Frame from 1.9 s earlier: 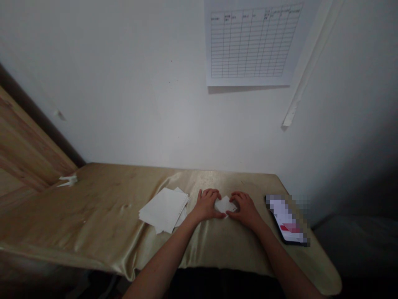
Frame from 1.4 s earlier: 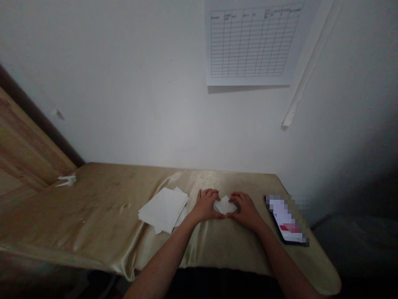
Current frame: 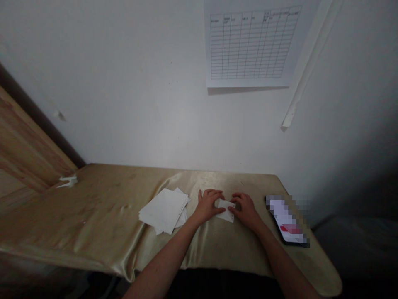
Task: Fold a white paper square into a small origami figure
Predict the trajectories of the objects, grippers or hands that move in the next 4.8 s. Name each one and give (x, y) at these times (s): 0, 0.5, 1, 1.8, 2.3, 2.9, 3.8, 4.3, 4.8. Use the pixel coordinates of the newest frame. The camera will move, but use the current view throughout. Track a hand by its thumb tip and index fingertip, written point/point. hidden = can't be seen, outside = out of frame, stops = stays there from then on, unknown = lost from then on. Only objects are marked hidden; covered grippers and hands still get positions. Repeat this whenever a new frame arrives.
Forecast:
small folded white paper: (226, 210) (228, 207) (235, 195) (230, 203) (232, 204) (229, 205) stops
left hand: (224, 211)/(224, 200) (222, 203)/(222, 190) (220, 202)/(220, 190) (224, 210)/(227, 203) (229, 214)/(229, 207) (221, 208)/(229, 202) (227, 211)/(226, 201) (228, 221)/(226, 211) (227, 218)/(224, 213)
right hand: (231, 208)/(230, 203) (233, 204)/(233, 202) (240, 200)/(239, 199) (234, 203)/(231, 203) (238, 202)/(234, 199) (238, 201)/(235, 197) (238, 201)/(235, 198) (239, 204)/(234, 200) (237, 204)/(233, 201)

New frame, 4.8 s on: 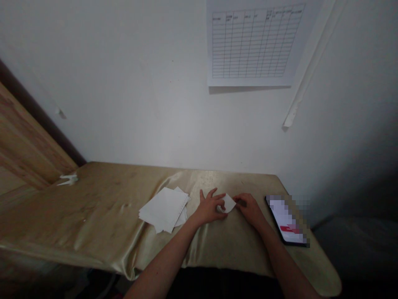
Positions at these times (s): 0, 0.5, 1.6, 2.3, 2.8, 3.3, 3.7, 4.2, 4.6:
left hand: (227, 218)/(224, 212) (224, 216)/(223, 211) (226, 217)/(224, 208) (225, 217)/(224, 208) (225, 218)/(224, 208) (226, 217)/(228, 207) stops
right hand: (237, 204)/(233, 201) (235, 203)/(233, 203) (230, 200)/(231, 200) (231, 200)/(232, 201) (230, 199)/(231, 201) (231, 199)/(232, 200) (234, 197)/(233, 200) stops

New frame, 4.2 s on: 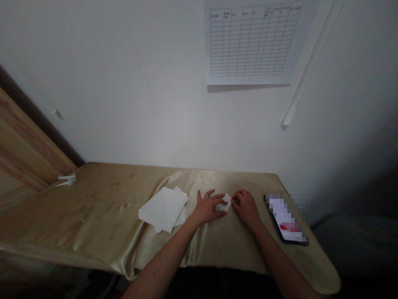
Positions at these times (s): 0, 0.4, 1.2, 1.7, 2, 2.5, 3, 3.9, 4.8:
right hand: (233, 199)/(233, 199) (234, 198)/(234, 199) (231, 204)/(233, 199) (229, 209)/(232, 200) (227, 212)/(232, 200) (232, 203)/(233, 200) (230, 208)/(232, 200) (230, 207)/(232, 200) (235, 197)/(235, 198)

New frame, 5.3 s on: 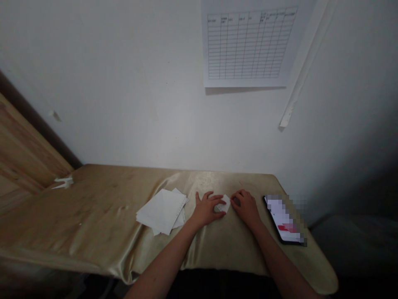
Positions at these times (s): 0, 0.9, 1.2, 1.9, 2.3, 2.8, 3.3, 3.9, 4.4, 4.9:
left hand: (225, 215)/(226, 204) (223, 212)/(226, 204) (223, 212)/(226, 204) (223, 212)/(226, 204) (223, 216)/(226, 204) (224, 215)/(225, 204) (220, 217)/(222, 204) (219, 211)/(220, 206) (219, 210)/(219, 205) (219, 204)/(219, 204)
right hand: (232, 200)/(232, 199) (227, 213)/(231, 200) (226, 214)/(231, 200) (232, 199)/(232, 199) (233, 199)/(232, 199) (231, 204)/(227, 200) (230, 210)/(224, 200) (227, 213)/(225, 208) (227, 210)/(227, 210) (229, 206)/(229, 207)

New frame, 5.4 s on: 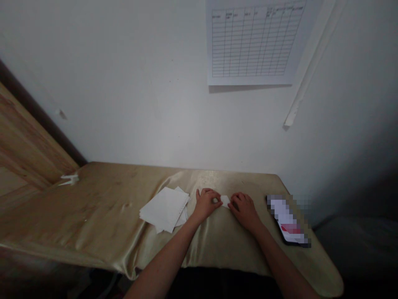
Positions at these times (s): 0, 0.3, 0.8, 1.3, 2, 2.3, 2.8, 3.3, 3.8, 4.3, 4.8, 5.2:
right hand: (230, 204)/(231, 204) (230, 203)/(231, 203) (229, 204)/(230, 203) (229, 204)/(230, 202) (229, 204)/(226, 201) (229, 204)/(227, 201) (228, 205)/(227, 201) (227, 205)/(227, 201) (231, 207)/(227, 202) (235, 209)/(227, 201) (238, 210)/(226, 202) (239, 207)/(229, 202)

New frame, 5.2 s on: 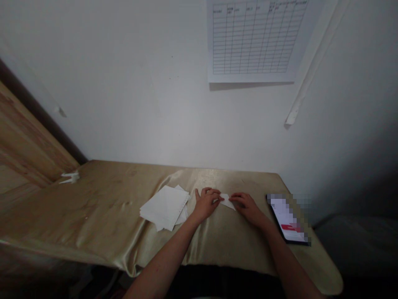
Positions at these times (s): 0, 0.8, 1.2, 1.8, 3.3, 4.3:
left hand: (220, 202)/(223, 200) (224, 205)/(222, 200) (229, 208)/(224, 198) (232, 209)/(225, 198) (229, 208)/(223, 199) (234, 211)/(225, 196)

